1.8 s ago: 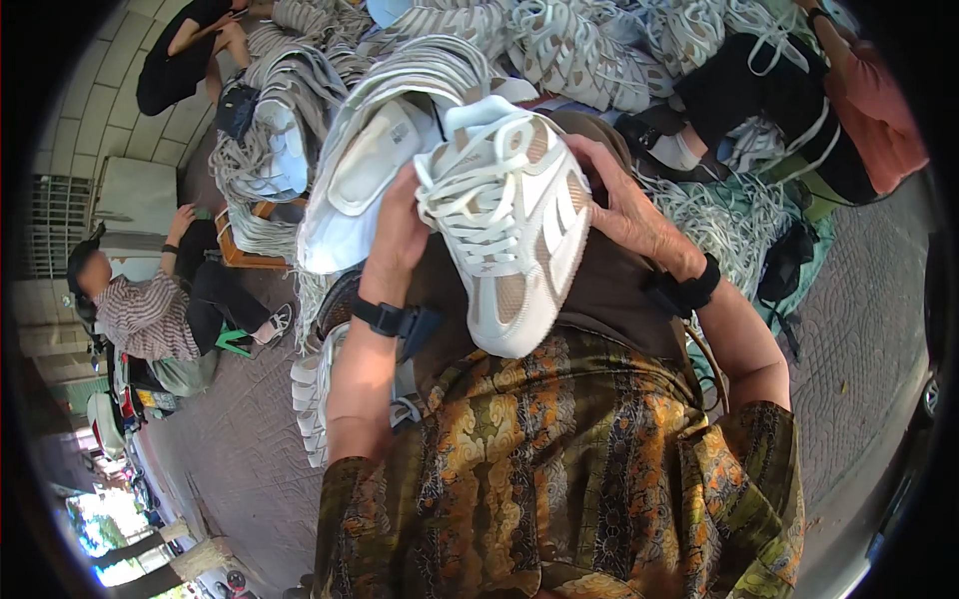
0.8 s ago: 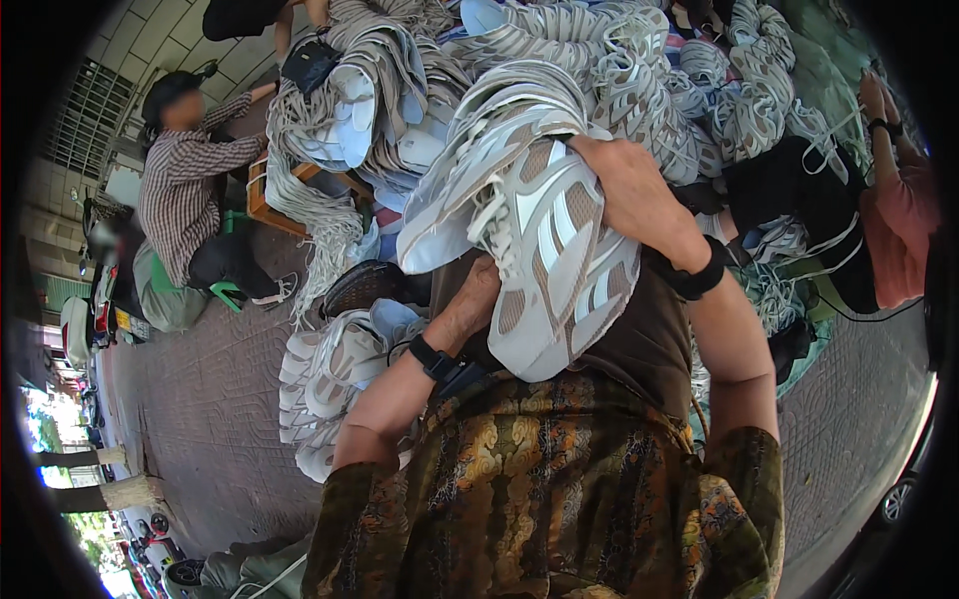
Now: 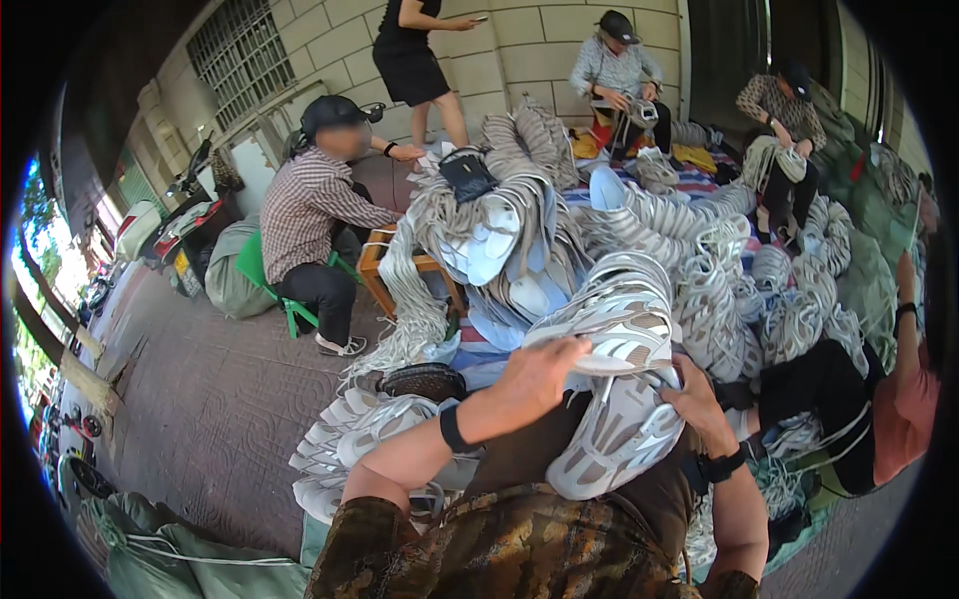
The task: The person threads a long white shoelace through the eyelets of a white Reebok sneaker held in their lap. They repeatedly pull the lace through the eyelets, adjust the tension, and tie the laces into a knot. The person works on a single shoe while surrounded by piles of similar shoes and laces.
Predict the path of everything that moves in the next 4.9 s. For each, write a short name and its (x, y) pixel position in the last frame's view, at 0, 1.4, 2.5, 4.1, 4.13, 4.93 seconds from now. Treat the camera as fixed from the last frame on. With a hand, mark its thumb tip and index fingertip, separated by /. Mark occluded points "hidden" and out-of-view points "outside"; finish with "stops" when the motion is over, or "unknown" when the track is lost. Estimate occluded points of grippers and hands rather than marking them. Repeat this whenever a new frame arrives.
laced white and tan sneaker upper: (602, 344) (591, 324) (567, 330) stops
left hand: (564, 367)/(587, 344) (544, 327)/(559, 301) (574, 394)/(581, 380) (629, 383)/(642, 361) (630, 385)/(642, 363) (623, 383)/(628, 354)
right hand: (659, 393)/(664, 353) (664, 378)/(660, 356) (667, 386)/(657, 365) (684, 555)/(680, 560) (677, 564)/(672, 569) (698, 535)/(706, 526)

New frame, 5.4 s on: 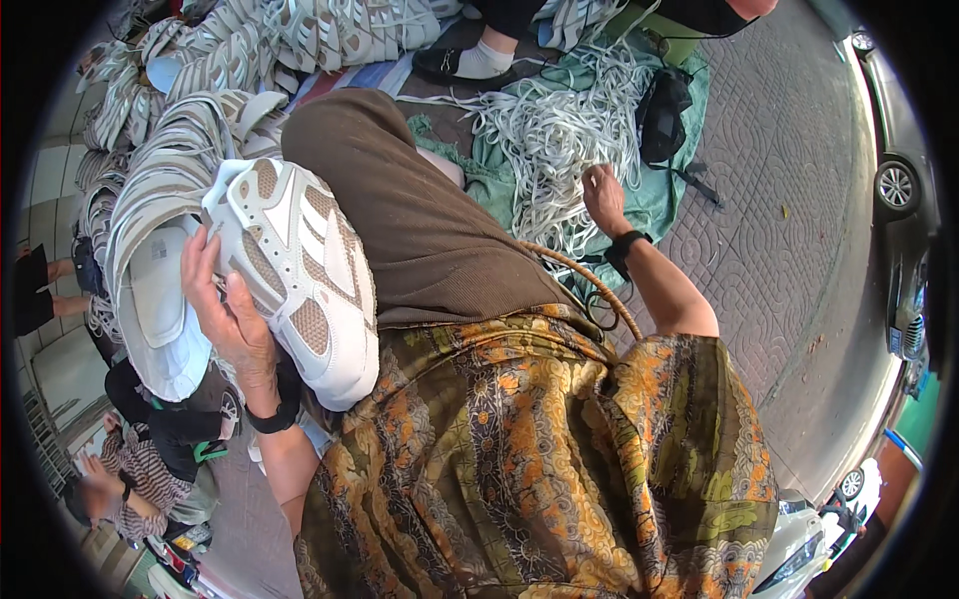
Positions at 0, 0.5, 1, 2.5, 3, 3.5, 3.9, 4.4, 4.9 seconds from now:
white and tan Reebok sneaker upper: (297, 277) (300, 266) (300, 266) (300, 266) (300, 266) (314, 264) stops
long white shoelace: (587, 180) (397, 314) (312, 345) (376, 421) (378, 380) (396, 362) (396, 360) stops
left hand: (232, 273)/(213, 237) (413, 375)/(400, 317) (227, 403)/(220, 382) (200, 554)/(196, 551) (256, 387)/(245, 372) (346, 317)/(331, 299) (351, 316)/(335, 298) stops
right hand: (585, 175)/(586, 175) (470, 341)/(448, 331) (460, 240)/(463, 236) (727, 113)/(720, 106) (412, 174)/(387, 160) (343, 248)/(333, 251) (346, 245)/(329, 249) (359, 248)/(342, 251) (347, 248)/(323, 252)

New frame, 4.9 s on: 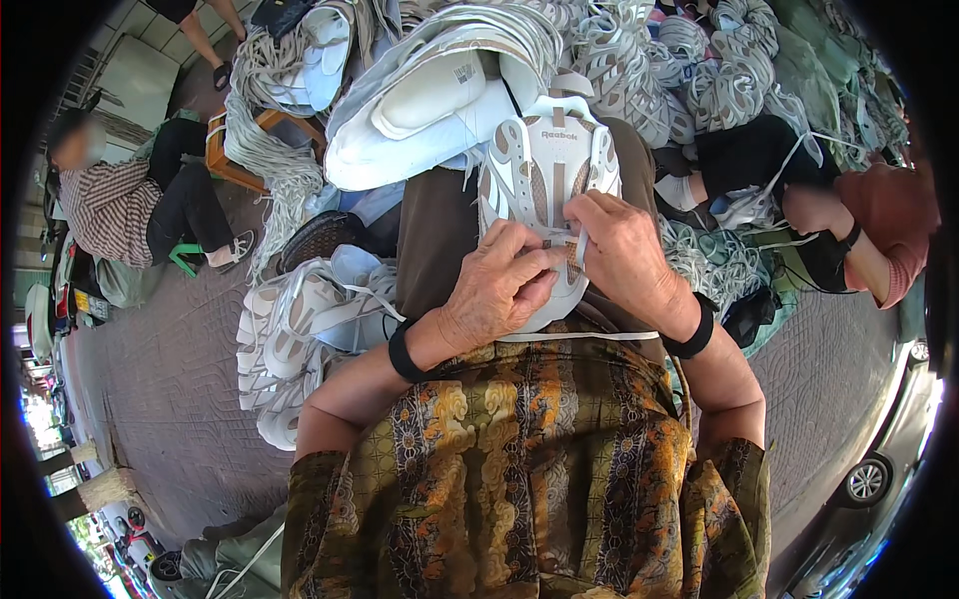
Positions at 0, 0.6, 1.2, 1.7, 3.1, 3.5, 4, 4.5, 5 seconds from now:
long white shoelace: (566, 335) (552, 338) (544, 337) (449, 226) (547, 219) (554, 217) (554, 223) (554, 221) (551, 216)
left hand: (542, 278)/(565, 254) (533, 232)/(538, 210) (519, 220)/(513, 210) (224, 253)/(223, 252) (232, 257)/(233, 248) (420, 257)/(421, 222) (432, 233)/(436, 226) (351, 231)/(353, 236) (327, 243)/(327, 226)
right hand: (590, 233)/(584, 219) (590, 231)/(587, 224) (588, 207)/(572, 217) (584, 222)/(574, 237) (788, 311)/(787, 307) (710, 272)/(709, 255) (658, 254)/(654, 245) (758, 286)/(751, 288) (792, 363)/(791, 356)

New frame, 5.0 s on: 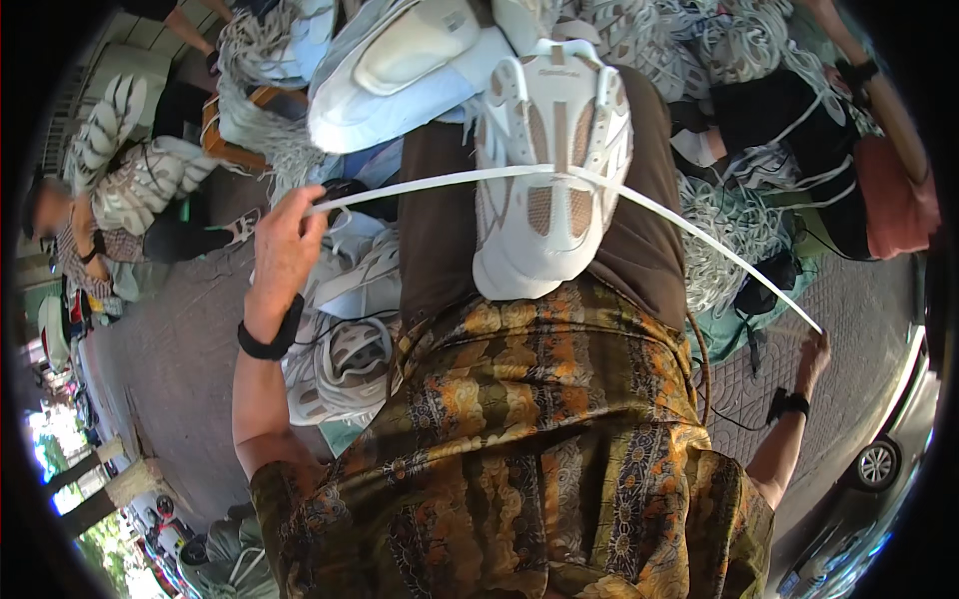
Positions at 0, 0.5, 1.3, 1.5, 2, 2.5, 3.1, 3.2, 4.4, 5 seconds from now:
long white shoelace: (560, 169) (586, 162) (575, 175) (583, 166) (577, 159) (557, 167) (563, 165) (564, 162) (549, 172) (558, 170)
left hand: (322, 212)/(321, 195) (192, 248)/(194, 248) (185, 349)/(185, 349) (182, 341)/(184, 339) (195, 361)/(196, 359) (199, 392)/(202, 390) (205, 406)/(205, 405) (206, 394)/(207, 393) (344, 225)/(345, 205) (310, 206)/(318, 183)
right hand: (815, 335)/(814, 327) (839, 385)/(841, 383) (835, 389)/(839, 383) (823, 360)/(828, 356) (832, 343)/(839, 341) (740, 225)/(736, 221) (669, 201)/(674, 208) (680, 203)/(680, 208) (661, 203)/(660, 210) (655, 211)/(653, 206)

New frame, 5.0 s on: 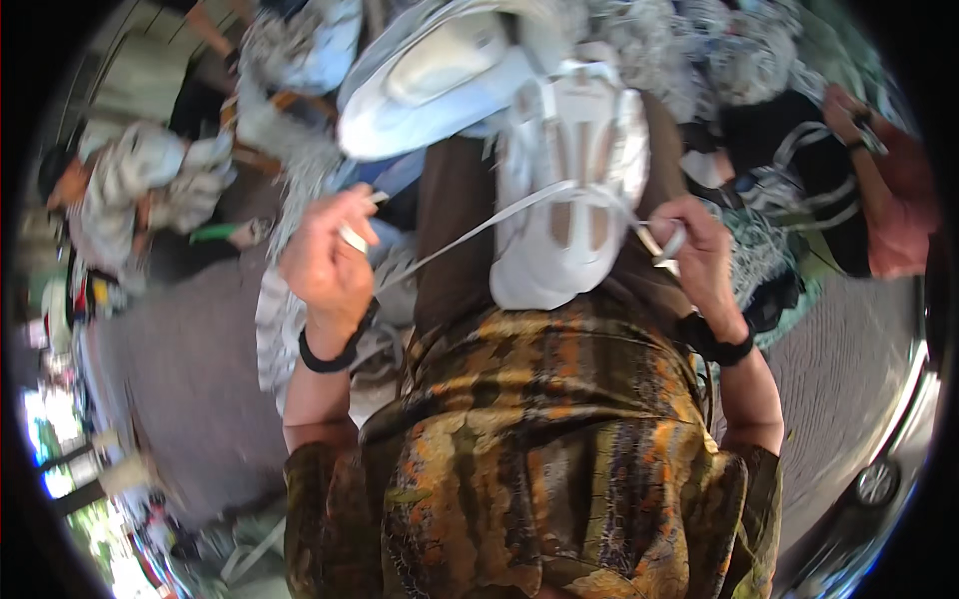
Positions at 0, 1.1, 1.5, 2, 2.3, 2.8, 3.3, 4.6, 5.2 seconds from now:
long white shoelace: (578, 189) (584, 187) (576, 195) (575, 199) (575, 198) (574, 199) (572, 200) (572, 204) (575, 214)
left hand: (335, 211)/(345, 189) (505, 179)/(511, 168) (519, 193)/(523, 187) (532, 201)/(534, 196) (534, 200)/(533, 196) (531, 202)/(530, 198) (527, 203)/(529, 197) (531, 205)/(554, 185) (549, 199)/(554, 175)
right hand: (666, 231)/(664, 226) (659, 194)/(657, 190) (623, 233)/(629, 230) (619, 225)/(628, 225) (633, 208)/(637, 207) (627, 216)/(631, 209) (616, 225)/(622, 205) (622, 208)/(619, 200) (604, 209)/(606, 190)

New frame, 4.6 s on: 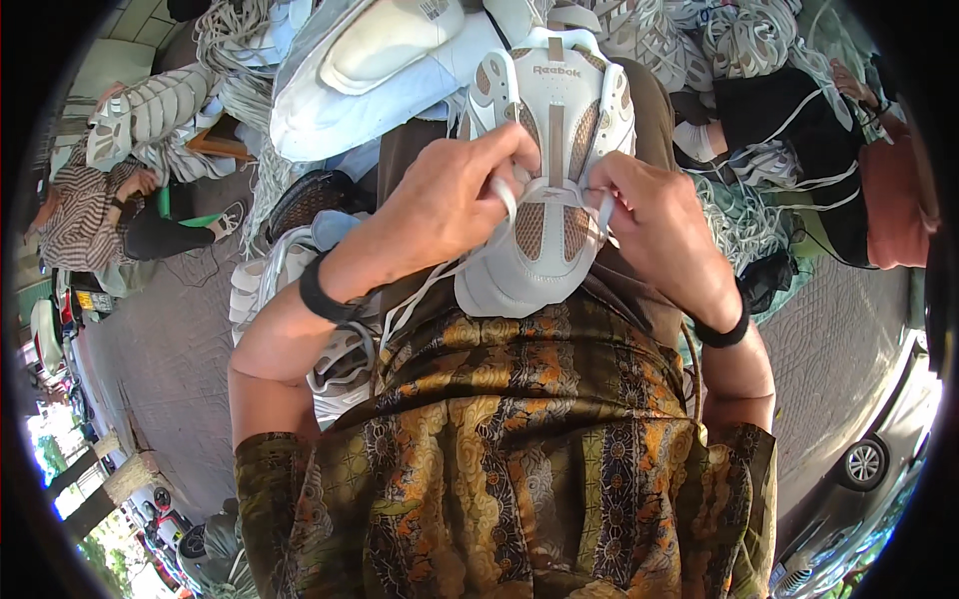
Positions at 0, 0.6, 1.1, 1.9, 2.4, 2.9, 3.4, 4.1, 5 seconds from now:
white and tan Reebok sneaker upper: (547, 177) (551, 186) (558, 195) (581, 184) (575, 182) (571, 180) (554, 182) (551, 175) (560, 176)
long white shoelace: (551, 192) (555, 204) (562, 211) (580, 204) (593, 198) (596, 195) (554, 196) (545, 195) (569, 188)
left hand: (505, 193)/(530, 170) (524, 186)/(531, 159) (523, 208)/(526, 181) (533, 194)/(553, 184) (555, 190)/(567, 183) (542, 187)/(553, 179) (523, 182)/(503, 184) (531, 162)/(515, 165) (577, 107)/(584, 123)
right hand: (610, 196)/(607, 186) (589, 197)/(591, 176) (608, 226)/(604, 192) (618, 215)/(629, 194) (624, 189)/(630, 182) (599, 177)/(625, 180) (568, 157)/(573, 145) (571, 156)/(575, 142) (599, 120)/(599, 118)

